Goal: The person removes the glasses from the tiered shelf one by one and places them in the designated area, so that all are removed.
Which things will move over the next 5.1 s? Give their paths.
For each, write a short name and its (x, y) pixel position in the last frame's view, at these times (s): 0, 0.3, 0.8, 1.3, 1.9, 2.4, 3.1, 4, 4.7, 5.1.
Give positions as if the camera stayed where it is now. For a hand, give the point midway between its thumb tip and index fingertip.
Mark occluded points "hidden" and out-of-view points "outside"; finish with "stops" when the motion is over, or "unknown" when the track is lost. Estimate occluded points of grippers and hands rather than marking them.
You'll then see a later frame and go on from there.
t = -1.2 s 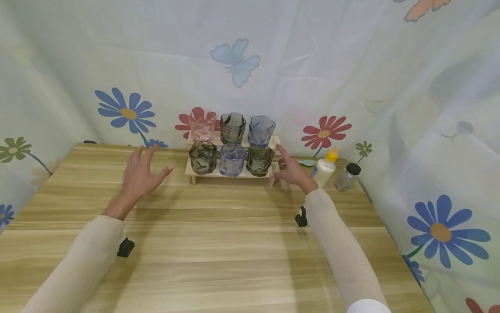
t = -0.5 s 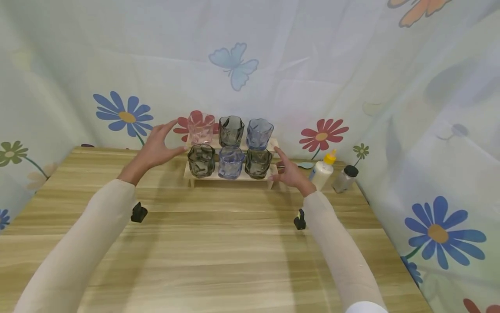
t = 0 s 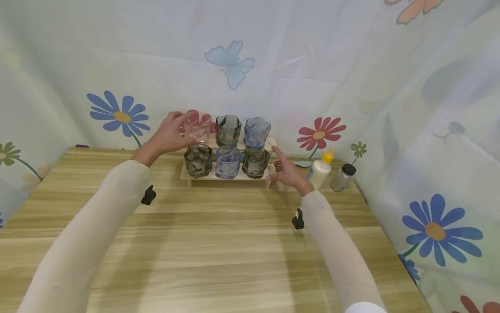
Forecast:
pink glass tumbler: (198, 130) (198, 130) (198, 130) (198, 130) (199, 130) (196, 127) (167, 132) (135, 152) (115, 165) (104, 171)
left hand: (193, 128) (201, 127) (206, 127) (207, 126) (208, 127) (203, 126) (176, 126) (146, 146) (127, 158) (116, 164)

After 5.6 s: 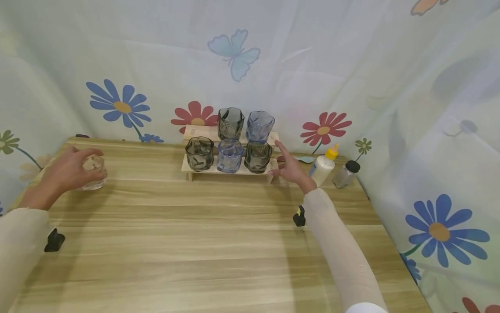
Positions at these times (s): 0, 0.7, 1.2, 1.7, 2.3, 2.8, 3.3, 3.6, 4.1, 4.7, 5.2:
pink glass tumbler: (91, 172) (83, 177) (81, 178) stops
left hand: (104, 163) (95, 170) (92, 169) (96, 157) (142, 137) (175, 128) (199, 123) (211, 123) (227, 124) (237, 126) (239, 124)

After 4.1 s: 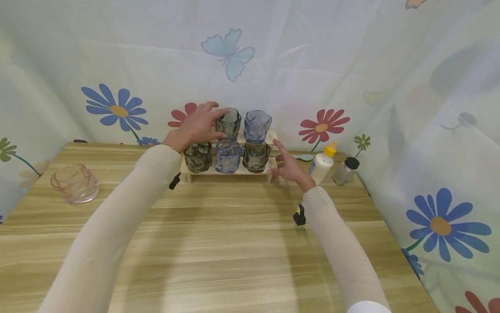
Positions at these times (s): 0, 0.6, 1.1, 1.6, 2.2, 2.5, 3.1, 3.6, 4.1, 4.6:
smoky gray glass tumbler: (228, 123) (228, 123) (230, 124) (229, 123) (230, 124) (230, 125) (226, 123) (220, 118) (205, 114) (184, 116)
left hand: (224, 124) (234, 126) (236, 124) (238, 124) (238, 123) (238, 124) (234, 123) (229, 119) (214, 116) (194, 117)

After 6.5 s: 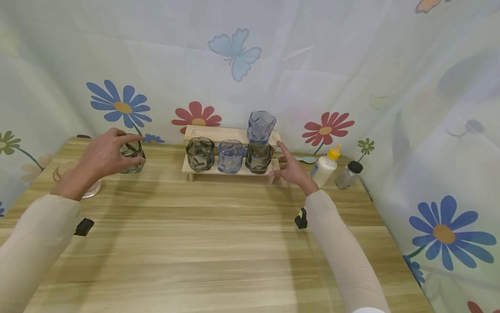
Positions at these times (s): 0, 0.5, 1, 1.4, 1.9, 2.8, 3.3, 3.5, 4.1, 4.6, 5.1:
smoky gray glass tumbler: (130, 156) (121, 168) (117, 175) (117, 178) (117, 181) stops
left hand: (141, 151) (133, 160) (129, 167) (130, 172) (129, 177) (133, 173) (165, 143) (182, 138) (223, 130) (246, 127) (261, 129)

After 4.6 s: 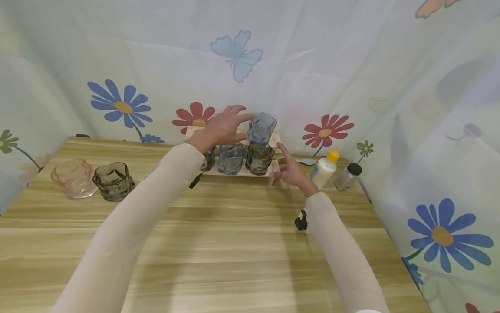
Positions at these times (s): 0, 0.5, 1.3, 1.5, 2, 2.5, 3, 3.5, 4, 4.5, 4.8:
blue glass tumbler: (262, 128) (262, 128) (264, 128) (264, 129) (264, 128) (264, 128) (264, 127) (265, 122) (262, 116) (248, 113) (232, 115)
left hand: (247, 129) (262, 130) (268, 129) (269, 129) (270, 129) (271, 127) (271, 128) (272, 122) (270, 117) (256, 113) (241, 114)

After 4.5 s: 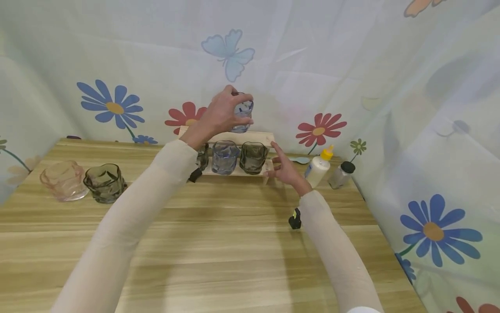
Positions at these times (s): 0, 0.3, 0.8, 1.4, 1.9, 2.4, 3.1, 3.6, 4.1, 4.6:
blue glass tumbler: (241, 112) (225, 114) (200, 119) (170, 128) (156, 144) (149, 162) (145, 179) (142, 181) stops
left hand: (249, 112) (234, 114) (209, 117) (180, 125) (166, 141) (162, 160) (158, 176) (154, 180) (154, 180) (160, 165)

